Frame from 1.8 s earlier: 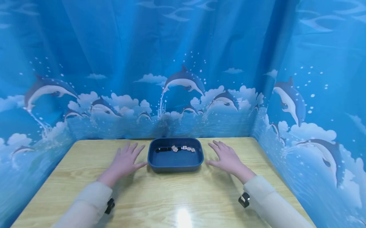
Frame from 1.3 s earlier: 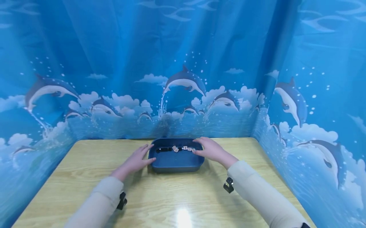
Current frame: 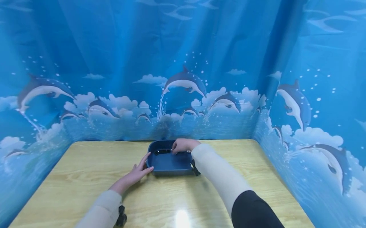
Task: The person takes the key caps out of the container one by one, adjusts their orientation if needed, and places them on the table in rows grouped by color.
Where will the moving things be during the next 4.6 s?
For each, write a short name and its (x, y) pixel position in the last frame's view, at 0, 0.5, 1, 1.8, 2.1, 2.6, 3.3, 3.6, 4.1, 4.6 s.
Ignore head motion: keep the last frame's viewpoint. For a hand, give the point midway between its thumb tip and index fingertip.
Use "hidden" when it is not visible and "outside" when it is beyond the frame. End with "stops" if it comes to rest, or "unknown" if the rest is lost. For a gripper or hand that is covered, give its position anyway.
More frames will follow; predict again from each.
pale pink key cap: (176, 154) (177, 155) (178, 156) (182, 156) (181, 160) (178, 166) (169, 181) (166, 184) stops
right hand: (171, 154) (171, 157) (177, 158) (181, 158) (179, 161) (176, 168) (167, 182) (164, 186) stops

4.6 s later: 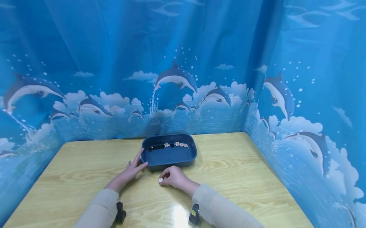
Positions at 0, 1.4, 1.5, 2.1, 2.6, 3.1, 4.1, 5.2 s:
pale pink key cap: (166, 144) (166, 144) (166, 144) (166, 144) (166, 144) (166, 145) (168, 151) (174, 152)
right hand: (158, 182) (172, 164) (172, 159) (166, 146) (165, 146) (165, 149) (167, 153) (172, 155)

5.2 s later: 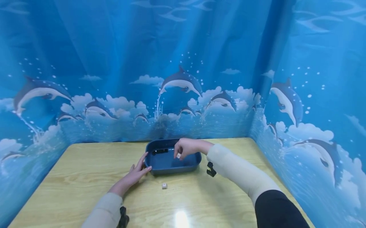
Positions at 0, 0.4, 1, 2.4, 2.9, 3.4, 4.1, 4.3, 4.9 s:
pale pink key cap: (178, 156) (181, 158) (181, 167) (170, 185) stops
right hand: (176, 159) (179, 160) (179, 169) (168, 187) (167, 187) (167, 187) (170, 188) (174, 181) (183, 156)

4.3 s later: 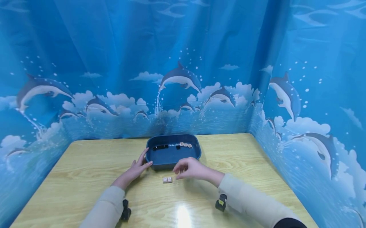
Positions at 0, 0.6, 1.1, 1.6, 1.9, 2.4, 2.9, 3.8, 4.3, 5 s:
pale pink key cap: (190, 146) (190, 146) (190, 146) (190, 146) (189, 146) (188, 149) (186, 154) (181, 152) (180, 152) (181, 158)
right hand: (174, 175) (182, 151) (187, 147) (187, 149) (187, 150) (187, 152) (185, 156) (180, 154) (179, 155) (179, 159)

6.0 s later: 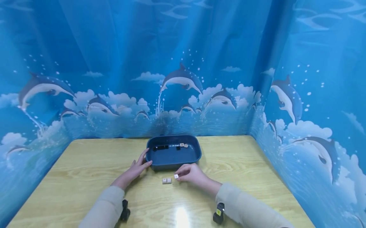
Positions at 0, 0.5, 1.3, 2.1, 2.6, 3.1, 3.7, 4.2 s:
right hand: (175, 177) (173, 180) (173, 182) (172, 182) (173, 184) (178, 157) (183, 143) (185, 146)

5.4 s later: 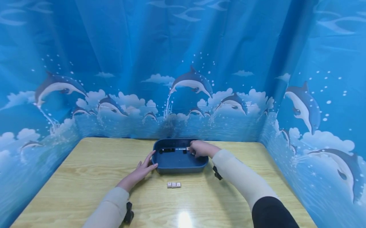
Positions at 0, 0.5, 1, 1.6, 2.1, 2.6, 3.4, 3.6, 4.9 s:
pale pink key cap: (193, 153) (191, 157) (189, 157) (190, 157) (190, 166) (188, 173) (184, 184) stops
right hand: (192, 156) (190, 159) (188, 158) (188, 159) (189, 166) (187, 174) (183, 184) stops

